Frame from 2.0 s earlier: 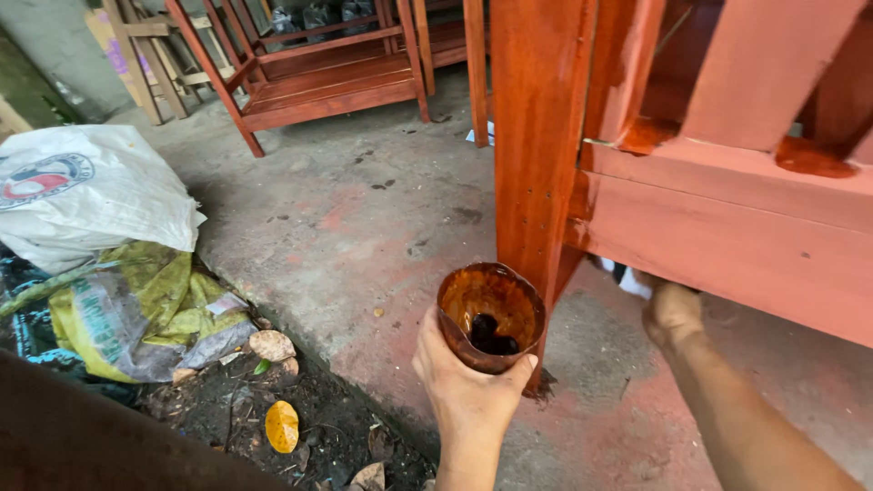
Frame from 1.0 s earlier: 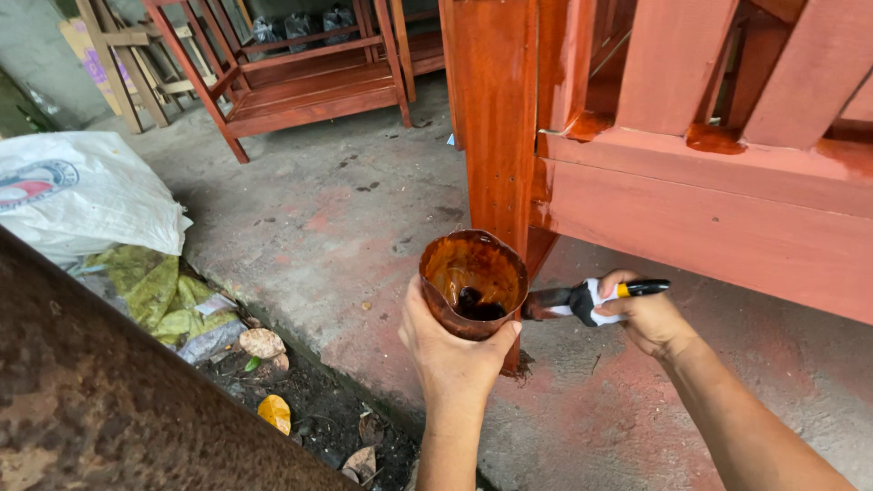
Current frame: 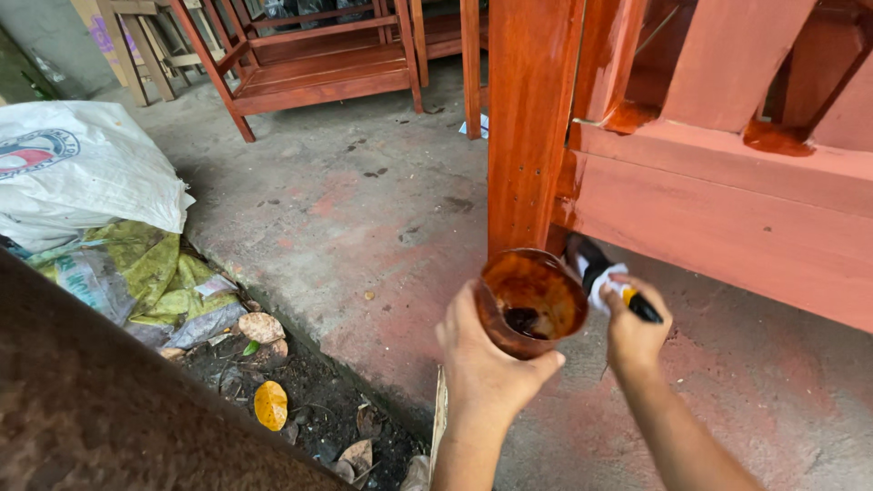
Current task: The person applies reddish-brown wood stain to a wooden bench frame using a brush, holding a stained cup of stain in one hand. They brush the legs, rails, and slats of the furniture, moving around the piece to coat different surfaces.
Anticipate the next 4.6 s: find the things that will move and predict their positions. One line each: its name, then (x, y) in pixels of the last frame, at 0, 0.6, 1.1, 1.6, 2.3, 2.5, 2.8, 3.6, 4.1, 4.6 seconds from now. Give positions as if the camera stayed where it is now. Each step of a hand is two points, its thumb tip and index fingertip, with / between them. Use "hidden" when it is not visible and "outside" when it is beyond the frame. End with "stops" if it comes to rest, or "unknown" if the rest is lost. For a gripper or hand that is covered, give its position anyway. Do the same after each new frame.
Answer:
stained plastic cup: (531, 303) (507, 300) (488, 292) (481, 284) (474, 282) (472, 285) (464, 281) (446, 288) (481, 254) (506, 146)
black paintbrush wrapped in white cloth: (607, 281) (593, 243) (637, 298) (615, 287) (583, 409) (573, 387) (605, 389) (539, 314) (576, 143) outside
left hand: (553, 356)/(469, 281) (533, 355)/(452, 280) (517, 343)/(430, 272) (517, 334)/(423, 267) (513, 335)/(423, 268) (509, 332)/(418, 266) (504, 330)/(410, 267) (491, 332)/(390, 277) (536, 312)/(409, 242) (564, 222)/(414, 139)
right hand: (605, 291)/(610, 279) (598, 231)/(594, 224) (641, 303)/(658, 289) (625, 284)/(644, 278) (593, 408)/(607, 404) (588, 385)/(597, 380) (604, 409)/(610, 401) (550, 332)/(541, 324) (600, 177)/(586, 151) outside

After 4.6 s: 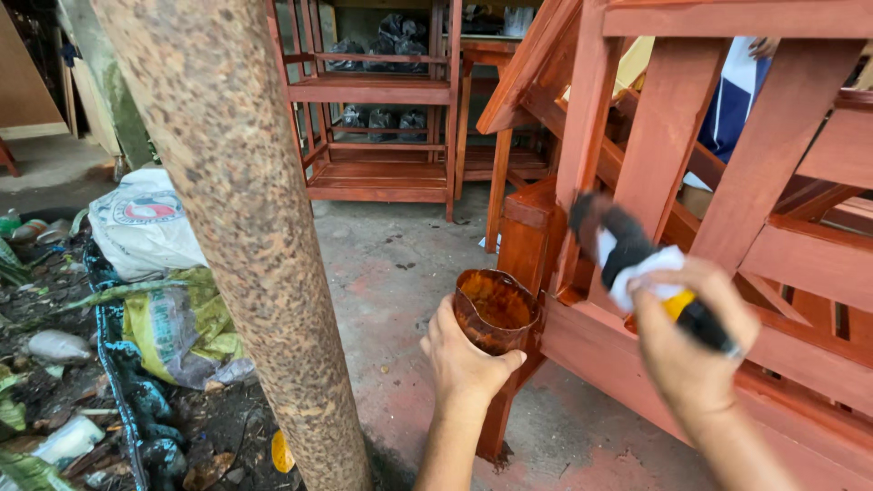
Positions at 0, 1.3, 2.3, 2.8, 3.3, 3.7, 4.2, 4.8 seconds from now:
stained plastic cup: (495, 310) (512, 255) (527, 154) (521, 124) (519, 125) (519, 125) (528, 90) (500, 91)
black paintbrush wrapped in white cloth: (644, 271) (590, 243) (628, 48) outside (666, 3) outside outside outside
left hand: (519, 357)/(448, 295) (530, 313)/(468, 235) (557, 213)/(471, 141) (553, 184)/(463, 118) (550, 180)/(460, 115) (551, 181)/(461, 117) (563, 149)/(466, 83) (537, 148)/(446, 84)
right hand: (636, 283)/(647, 279) (593, 255)/(594, 240) (624, 51)/(634, 31) outside (672, 27)/(679, 6) outside outside outside

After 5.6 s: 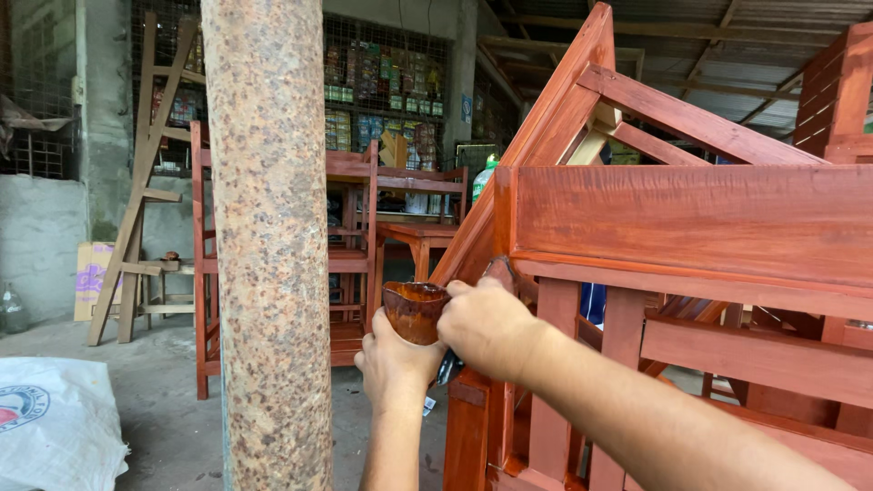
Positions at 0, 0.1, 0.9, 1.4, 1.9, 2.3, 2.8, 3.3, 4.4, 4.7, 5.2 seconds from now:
stained plastic cup: (413, 312) (413, 312) (430, 318) (444, 306) (445, 260) (445, 268) (441, 270) (420, 271) (447, 331) (443, 335) (444, 327)
black paintbrush wrapped in white cloth: (467, 327) (463, 322) (473, 305) (497, 290) (501, 237) (524, 195) (531, 144) (511, 240) (538, 411) (539, 401) (525, 375)
left hand: (457, 341)/(381, 309) (456, 343)/(381, 309) (467, 357)/(393, 309) (480, 345)/(408, 296) (480, 303)/(402, 254) (476, 308)/(399, 258) (474, 308)/(397, 259) (461, 307)/(379, 268) (480, 369)/(404, 321) (478, 372)/(403, 326) (478, 362)/(405, 317)
right hand: (464, 341)/(468, 339) (461, 341)/(465, 340) (476, 304)/(471, 308) (503, 307)/(496, 305) (505, 261)/(493, 257) (530, 220)/(524, 214) (544, 163)/(536, 150) (522, 273)/(517, 268) (536, 422)/(546, 416) (529, 407)/(536, 398) (516, 388)/(511, 377)

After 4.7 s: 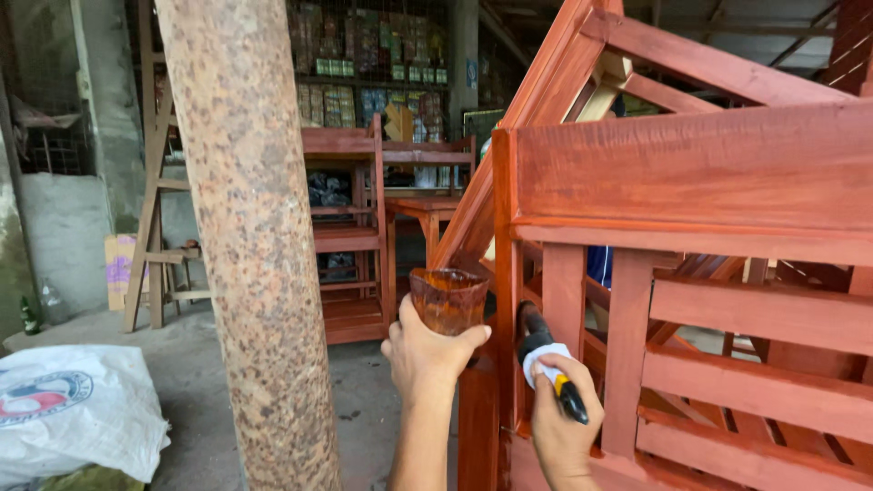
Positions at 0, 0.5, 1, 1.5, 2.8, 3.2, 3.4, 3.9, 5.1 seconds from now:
stained plastic cup: (449, 301) (449, 293) (449, 291) (455, 305) (460, 302) (450, 297) (453, 300) (459, 304) (465, 310)
black paintbrush wrapped in white cloth: (548, 361) (533, 337) (532, 309) (546, 387) (554, 398) (565, 312) (559, 379) (558, 399) (557, 393)
left hand: (485, 335)/(408, 294) (485, 326)/(409, 285) (484, 325)/(408, 282) (489, 340)/(415, 296) (497, 339)/(419, 296) (489, 334)/(410, 293) (489, 337)/(410, 294) (497, 343)/(417, 298) (499, 352)/(418, 303)
right hand: (539, 368)/(545, 359) (525, 349)/(519, 339) (521, 319)/(523, 312) (539, 383)/(545, 384) (549, 390)/(560, 394) (559, 320)/(576, 321) (555, 384)/(569, 385) (553, 407)/(563, 410) (549, 395)/(557, 398)

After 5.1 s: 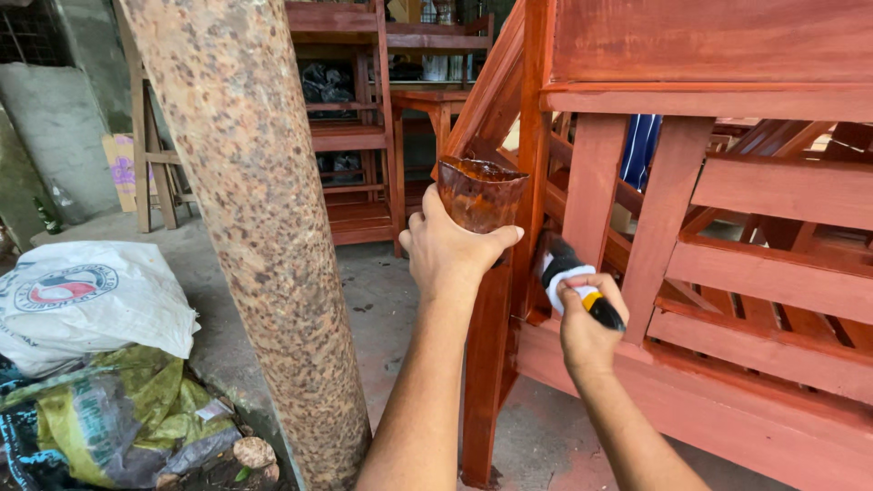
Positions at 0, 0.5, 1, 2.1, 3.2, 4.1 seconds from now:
stained plastic cup: (482, 195) (484, 207) (480, 213) (473, 225) (481, 223) (476, 206)
black paintbrush wrapped in white cloth: (573, 284) (568, 318) (561, 346) (545, 373) (558, 307) (585, 178)
left hand: (517, 239)/(431, 188) (518, 248)/(433, 200) (514, 253)/(433, 206) (507, 262)/(430, 217) (514, 263)/(437, 215) (510, 250)/(433, 199)
right hand: (564, 286)/(572, 288) (562, 321)/(571, 323) (557, 358)/(562, 358) (549, 380)/(550, 376) (548, 309)/(555, 312) (577, 175)/(592, 178)

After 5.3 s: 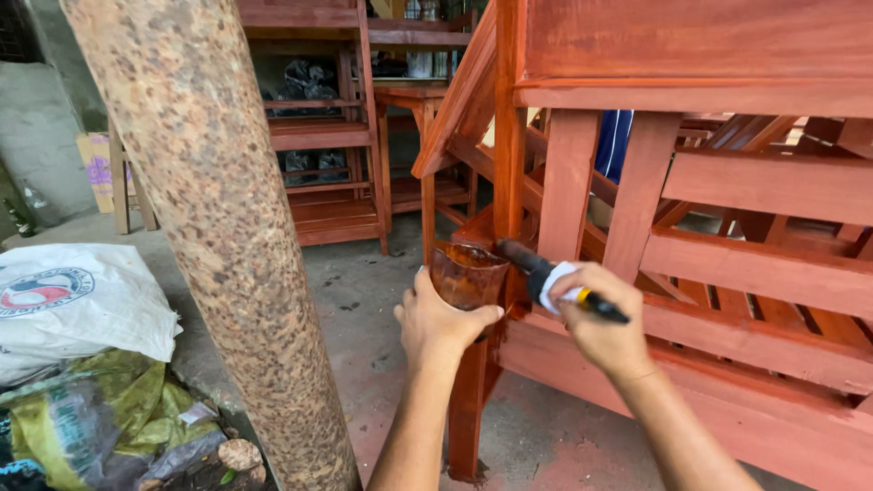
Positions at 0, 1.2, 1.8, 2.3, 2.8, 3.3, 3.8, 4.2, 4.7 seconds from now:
stained plastic cup: (468, 276) (548, 341) (507, 259) (499, 211) (491, 193) (481, 192) (488, 215) (487, 216) (495, 232)
black paintbrush wrapped in white cloth: (557, 284) (595, 333) (635, 242) (595, 214) (607, 204) (568, 250) (569, 313) (598, 230) (566, 340)
left hand: (500, 317)/(427, 267) (571, 393)/(521, 311) (534, 296)/(484, 252) (528, 240)/(467, 199) (525, 222)/(463, 186) (517, 219)/(456, 180) (520, 242)/(464, 206) (519, 244)/(458, 208) (526, 264)/(464, 223)
right hand: (555, 297)/(557, 291) (613, 348)/(603, 345) (630, 270)/(635, 266) (587, 270)/(591, 260) (593, 246)/(594, 238) (564, 293)/(560, 282) (581, 361)/(574, 349) (607, 263)/(596, 262) (587, 352)/(574, 349)

